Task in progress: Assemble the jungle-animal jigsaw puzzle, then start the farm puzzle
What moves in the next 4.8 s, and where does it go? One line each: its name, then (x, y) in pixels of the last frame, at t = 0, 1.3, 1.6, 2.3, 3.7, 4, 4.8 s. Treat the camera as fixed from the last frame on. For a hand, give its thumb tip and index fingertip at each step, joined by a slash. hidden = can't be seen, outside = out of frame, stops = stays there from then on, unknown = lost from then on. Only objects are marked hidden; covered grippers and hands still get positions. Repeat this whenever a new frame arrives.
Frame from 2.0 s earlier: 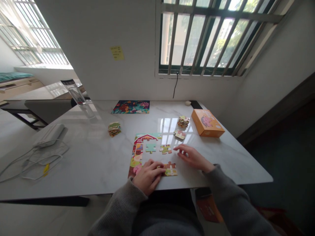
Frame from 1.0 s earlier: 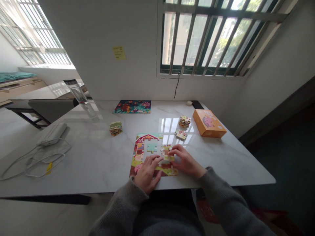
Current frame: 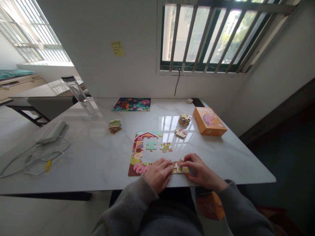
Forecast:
brown and yellow fence corner puzzle piece: (183, 167) (193, 165) (193, 165) (193, 165) hidden hidden (193, 166)
white fence edge puzzle piece: (181, 132) (181, 132) (181, 132) (180, 132) (182, 160) (184, 167) (184, 167)
left hand: (170, 174)/(176, 170) (170, 172)/(176, 170) (170, 172)/(175, 169) (165, 151)/(167, 146) (162, 150)/(169, 152) (161, 151)/(165, 155) (171, 166)/(180, 171)
right hand: (188, 173)/(179, 167) (200, 171)/(193, 167) (193, 158)/(190, 156) (183, 137)/(182, 134) (186, 165)/(178, 160) (187, 171)/(178, 167) (195, 170)/(187, 159)

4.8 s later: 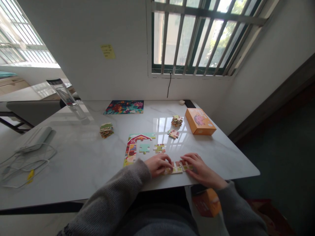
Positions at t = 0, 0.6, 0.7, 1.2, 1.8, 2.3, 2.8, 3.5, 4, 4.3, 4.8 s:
brown and yellow fence corner puzzle piece: (186, 165) (185, 166) (184, 166) (183, 167) (181, 166) (180, 167) (179, 166) (182, 165) stops
left hand: (164, 168)/(173, 171) (165, 168)/(173, 172) (165, 168)/(174, 172) (165, 168)/(173, 171) (131, 177)/(136, 167) (135, 176)/(136, 170) (131, 168)/(132, 162) (141, 139)/(145, 133) (143, 138)/(145, 136) stops
right hand: (187, 169)/(180, 159) (189, 170)/(181, 164) (188, 170)/(180, 165) (186, 172)/(178, 166) (185, 173)/(177, 167) (183, 171)/(174, 167) (180, 167)/(173, 162) (169, 152)/(164, 150) (168, 151)/(164, 151) (170, 146)/(166, 145) (173, 135)/(174, 133)

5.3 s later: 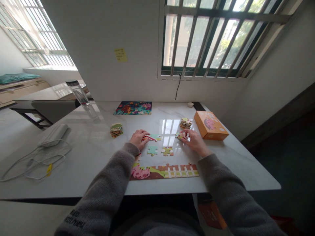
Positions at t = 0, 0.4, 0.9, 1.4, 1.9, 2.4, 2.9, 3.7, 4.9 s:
pink and orange puzzle piece: (183, 135) (169, 150) (168, 151) (166, 155) stops
red and white patterned puzzle piece: hidden (182, 137) (182, 137) (182, 137) (183, 136) (167, 148) (164, 151) stops
mint green sky puzzle piece: hidden hidden hidden hidden hidden (181, 136) (181, 136) (180, 137) (159, 141)
left hand: (149, 139)/(150, 136) (153, 153)/(155, 147) (153, 156)/(158, 144) (153, 156)/(157, 147) (153, 155)/(157, 147) (156, 151)/(158, 146) (160, 156)/(163, 148) (161, 154)/(162, 148) (157, 140)/(156, 141)
right hand: (182, 139)/(181, 133) (172, 155)/(166, 150) (172, 156)/(165, 151) (169, 158)/(164, 151) (182, 139)/(184, 134) (169, 152)/(167, 144) (164, 156)/(164, 150) (181, 139)/(177, 134) (161, 144)/(159, 138)

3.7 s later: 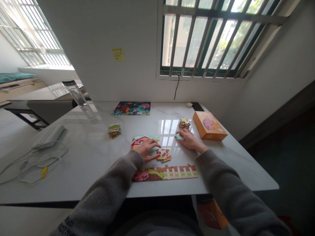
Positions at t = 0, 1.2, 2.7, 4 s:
mint green sky puzzle piece: (179, 137) (158, 142) (159, 142) (163, 139)
left hand: (159, 155)/(160, 149) (156, 141)/(155, 141) (154, 148)/(157, 142) (158, 144)/(162, 140)
right hand: (180, 139)/(176, 135) (160, 145)/(158, 138) (161, 147)/(158, 141) (168, 140)/(161, 137)

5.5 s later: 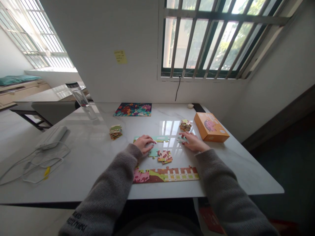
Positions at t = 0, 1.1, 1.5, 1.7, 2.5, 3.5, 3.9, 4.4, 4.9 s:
mint puzzle piece with red apples: (182, 139) (180, 156) (180, 156) (180, 156) (180, 156) (180, 154) (181, 146) (182, 138) (179, 139)
mint green edge puzzle piece: (154, 153) (155, 147) (160, 145) (172, 137) stops
left hand: (152, 148)/(155, 145) (154, 150)/(156, 143) (157, 150)/(160, 141) (157, 149)/(159, 139) (155, 149)/(157, 143) stops
right hand: (185, 143)/(179, 135) (172, 144)/(169, 142) (164, 150)/(162, 144) (172, 142)/(169, 137) (176, 141)/(171, 139) (184, 156)/(179, 149) (185, 150)/(184, 144) (183, 140)/(180, 136) (178, 143)/(174, 140)

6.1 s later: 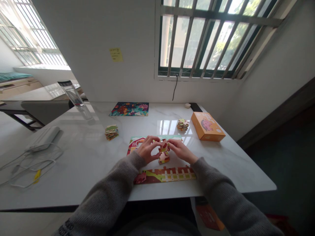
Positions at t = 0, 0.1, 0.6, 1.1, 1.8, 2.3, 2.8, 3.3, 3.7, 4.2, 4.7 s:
red and white patterned puzzle piece: (164, 147) (164, 146) (165, 144) (165, 147) (166, 148) (183, 159) (185, 160) stops
left hand: (161, 152)/(162, 147) (160, 151)/(162, 146) (160, 151)/(161, 148) (160, 152)/(162, 148) (160, 154)/(162, 148) (159, 152)/(161, 151) (158, 152)/(160, 152) (181, 170)/(186, 166) (182, 170)/(186, 168) (183, 170)/(190, 166) (181, 170)/(186, 159)
right hand: (166, 143)/(166, 149) (168, 142)/(168, 150) (166, 143)/(169, 149) (165, 147)/(165, 146) (167, 153)/(163, 143) (187, 163)/(184, 159) (193, 164)/(188, 161) (193, 166)/(187, 161) (194, 166)/(186, 162) (194, 166)/(189, 166) (192, 164)/(189, 157)

